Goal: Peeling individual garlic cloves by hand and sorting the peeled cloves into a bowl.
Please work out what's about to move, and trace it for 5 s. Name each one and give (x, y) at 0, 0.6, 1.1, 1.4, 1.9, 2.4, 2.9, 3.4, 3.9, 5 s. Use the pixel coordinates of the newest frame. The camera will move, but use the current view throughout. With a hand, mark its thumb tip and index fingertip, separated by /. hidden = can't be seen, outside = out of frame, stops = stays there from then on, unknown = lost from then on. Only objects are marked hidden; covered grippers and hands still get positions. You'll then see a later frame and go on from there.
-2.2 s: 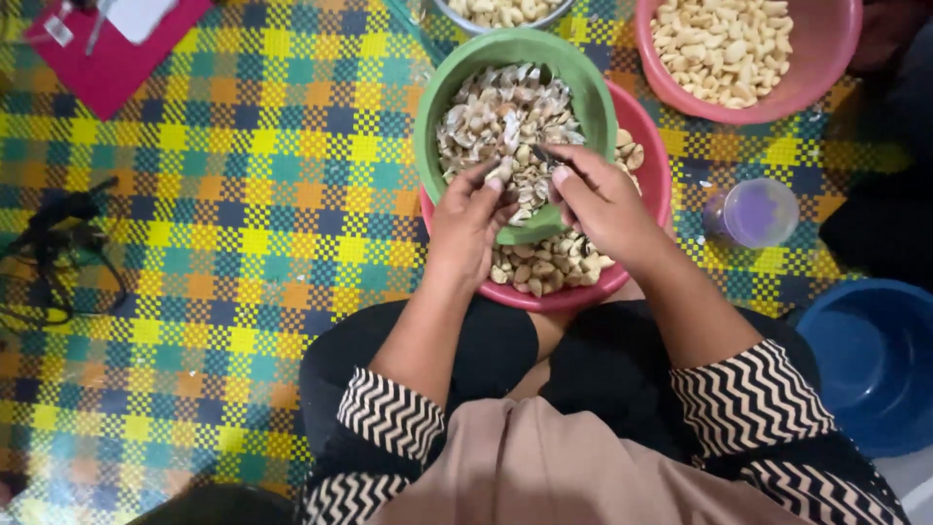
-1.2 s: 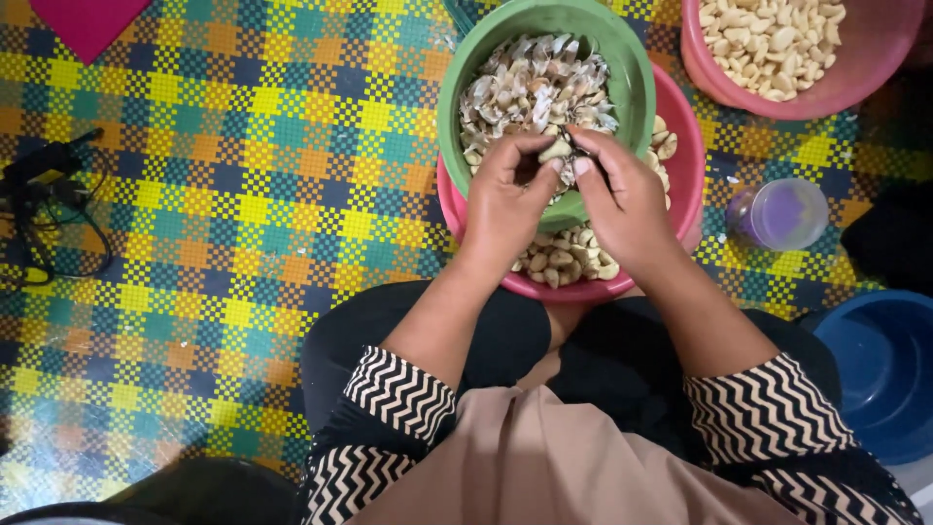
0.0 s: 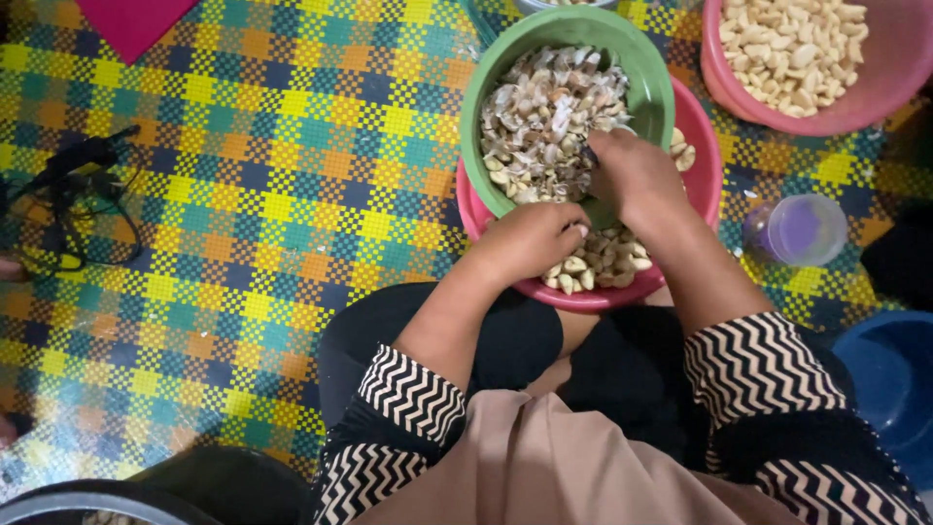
small black-handled knife: (589, 155) (618, 145) (636, 149) (617, 154) (606, 163) (624, 150) (611, 151) (615, 150) (603, 152) (598, 157)
garlic clove: hidden (566, 157) (582, 146) stops
left hand: (585, 233)/(589, 226) (568, 158)/(573, 135) (572, 157)/(575, 126) (576, 160)/(576, 134) (572, 155)/(583, 131) (582, 167)/(580, 129) (585, 168)/(576, 121) (581, 169)/(580, 128) (577, 166)/(585, 133) (570, 163)/(573, 136)
right hand: (596, 173)/(593, 158) (598, 169)/(605, 132) (662, 166)/(638, 144) (622, 180)/(619, 140) (609, 183)/(595, 148) (629, 165)/(620, 133) (610, 178)/(602, 142) (620, 166)/(607, 135) (606, 184)/(597, 144) (603, 178)/(598, 141)

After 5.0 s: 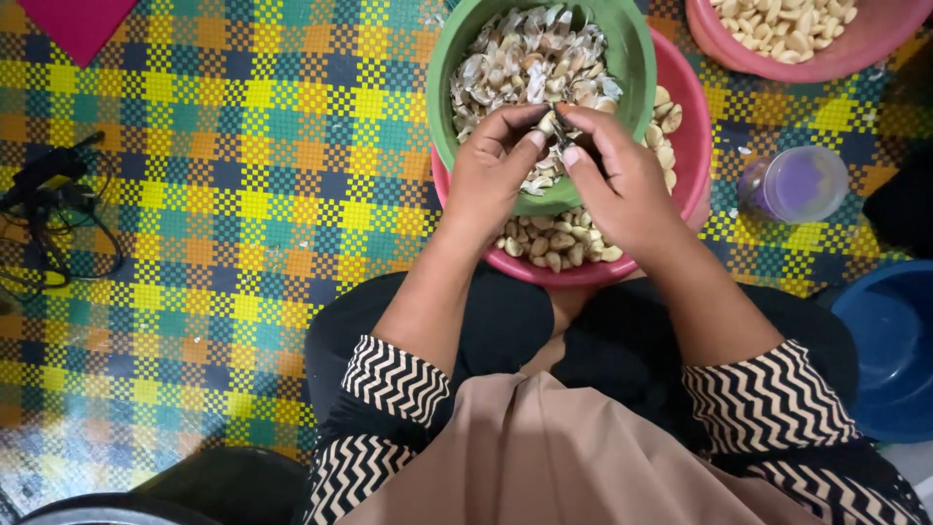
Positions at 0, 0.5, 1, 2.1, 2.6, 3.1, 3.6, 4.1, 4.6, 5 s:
small black-handled knife: (566, 128) (571, 120) (563, 127) (582, 119) (580, 115) (558, 127) (562, 133) (559, 126) (563, 129) (597, 113)
garlic clove: (547, 124) (546, 121) (542, 119) (528, 118) (535, 117) (534, 118) (540, 125) (537, 122) (542, 127) (562, 159)
left hand: (539, 137)/(541, 107) (536, 132)/(539, 107) (534, 127)/(537, 104) (519, 127)/(520, 99) (531, 128)/(530, 99) (524, 124)/(525, 107) (532, 130)/(531, 111) (533, 131)/(536, 106) (536, 134)/(537, 112) (562, 170)/(563, 135)
right hand: (572, 152)/(564, 111) (587, 135)/(568, 106) (570, 150)/(563, 103) (596, 124)/(588, 137) (586, 133)/(570, 101) (564, 152)/(552, 108) (568, 149)/(555, 113) (568, 153)/(556, 114) (569, 143)/(557, 111) (591, 132)/(588, 84)

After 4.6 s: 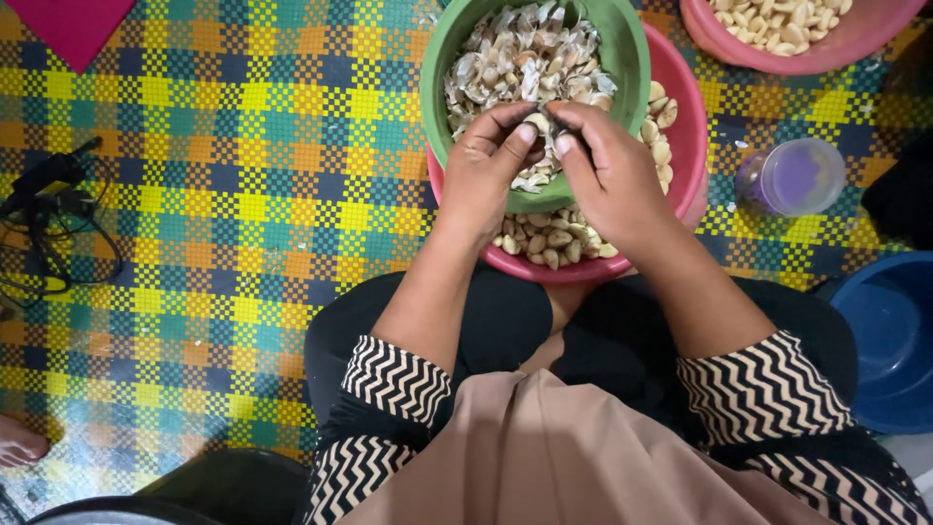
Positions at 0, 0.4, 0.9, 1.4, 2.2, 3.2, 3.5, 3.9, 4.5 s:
small black-handled knife: (557, 125) (591, 109) (601, 125) (600, 113) (606, 114) (565, 128) (546, 111) (539, 110) (557, 124)
garlic clove: (536, 124) (557, 155) (576, 192) hidden hidden hidden hidden hidden hidden
garlic clove: hidden hidden hidden hidden hidden (505, 134) (512, 117) (521, 122) (527, 123)
left hand: (530, 131)/(532, 109) (557, 166)/(558, 132) (574, 202)/(574, 132) (571, 206)/(582, 170) (522, 139)/(534, 134) (494, 145)/(497, 124) (514, 132)/(509, 111) (519, 141)/(516, 117) (529, 141)/(522, 118)
right hand: (563, 139)/(551, 107) (586, 128)/(581, 80) (588, 130)/(590, 75) (591, 125)/(587, 74) (589, 124)/(608, 119) (540, 142)/(542, 86) (555, 137)/(540, 91) (550, 138)/(539, 94) (569, 118)/(553, 116)

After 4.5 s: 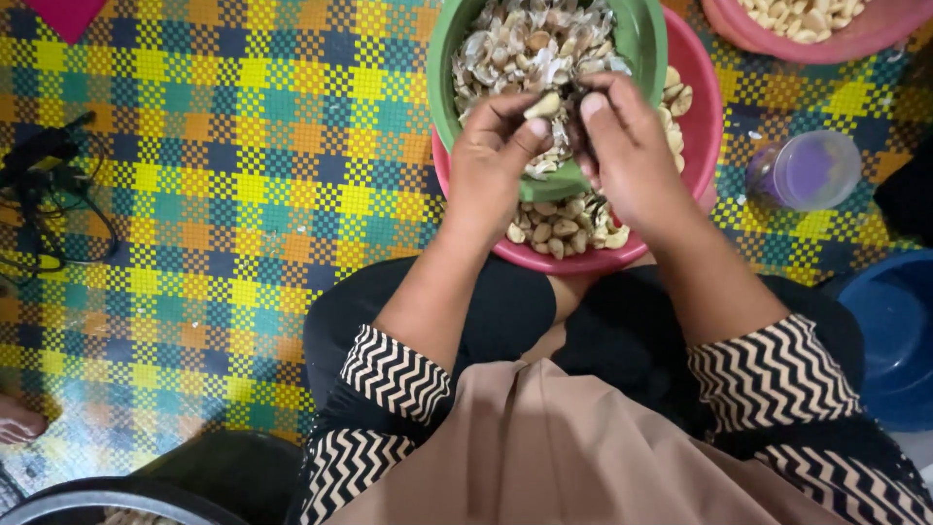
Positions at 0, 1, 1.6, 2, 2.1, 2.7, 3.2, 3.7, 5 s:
small black-handled knife: (574, 108) (555, 103) (554, 105) (558, 114) (561, 115) (557, 92) (564, 89) (601, 104) (594, 120)
garlic clove: (542, 106) (538, 101) (537, 99) (539, 106) (540, 107) (538, 105) (540, 104) (578, 165) hidden
left hand: (543, 125)/(536, 101) (526, 118)/(525, 97) (527, 118)/(522, 97) (532, 116)/(527, 97) (532, 119)/(527, 101) (536, 116)/(526, 89) (536, 120)/(531, 94) (574, 180)/(583, 150) (515, 160)/(517, 164)
right hand: (587, 101)/(570, 100) (557, 134)/(553, 77) (553, 134)/(553, 75) (557, 132)/(554, 85) (557, 131)/(555, 86) (569, 131)/(554, 79) (588, 113)/(564, 73) (588, 118)/(591, 56) (578, 135)/(589, 109)

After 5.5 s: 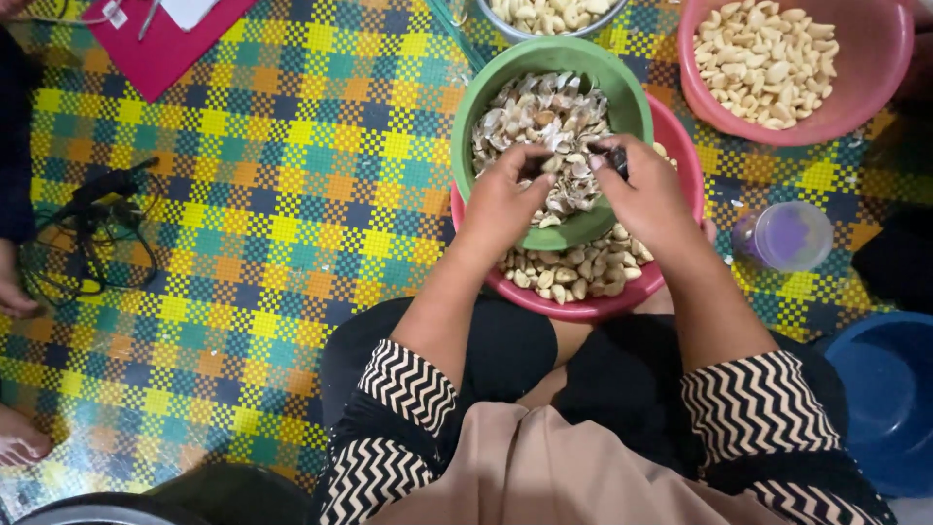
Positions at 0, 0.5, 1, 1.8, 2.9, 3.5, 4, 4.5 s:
small black-handled knife: (614, 157) (571, 153) (568, 157) (567, 151) (568, 154) (562, 160) (584, 129) (560, 159)
left hand: (548, 180)/(550, 150) (552, 169)/(548, 142) (555, 172)/(548, 144) (550, 165)/(542, 136) (542, 160)/(533, 131) (548, 168)/(538, 145) (543, 167)/(535, 142) (533, 159)/(526, 130)
right hand: (592, 168)/(598, 144) (580, 179)/(570, 140) (582, 174)/(565, 144) (580, 178)/(567, 144) (578, 186)/(572, 146) (572, 173)/(564, 139) (585, 170)/(590, 117) (570, 179)/(555, 143)

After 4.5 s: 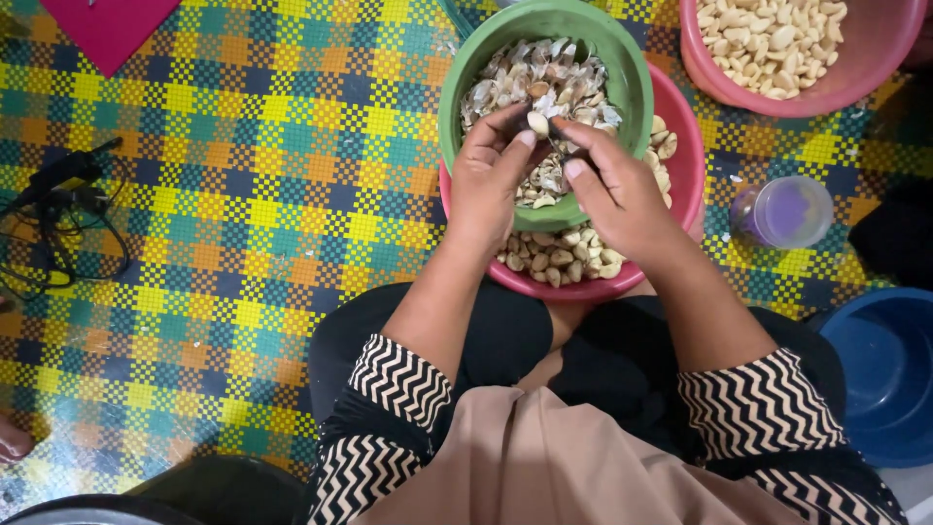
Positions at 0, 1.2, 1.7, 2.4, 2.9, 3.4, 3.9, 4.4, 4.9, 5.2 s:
small black-handled knife: (561, 136) (566, 137) (578, 133) (609, 109) (604, 118) (607, 116) (600, 116) (583, 134) stops
garlic clove: (538, 124) (547, 131) (555, 132) hidden hidden hidden hidden hidden hidden hidden
garlic clove: hidden hidden hidden hidden hidden (546, 151) (548, 124) stops
left hand: (531, 135)/(523, 103) (551, 146)/(536, 111) (544, 145)/(541, 111) (515, 161)/(531, 131) (540, 197)/(551, 189) (546, 156)/(552, 126) (544, 136)/(544, 97) (542, 132)/(550, 115) (551, 142)/(557, 114) (551, 145)/(558, 119)
right hand: (572, 159)/(556, 118) (585, 153)/(564, 124) (598, 149)/(580, 119) (614, 131)/(607, 96) (611, 133)/(598, 107) (624, 127)/(605, 111) (604, 138)/(598, 107) (584, 161)/(577, 108) stops

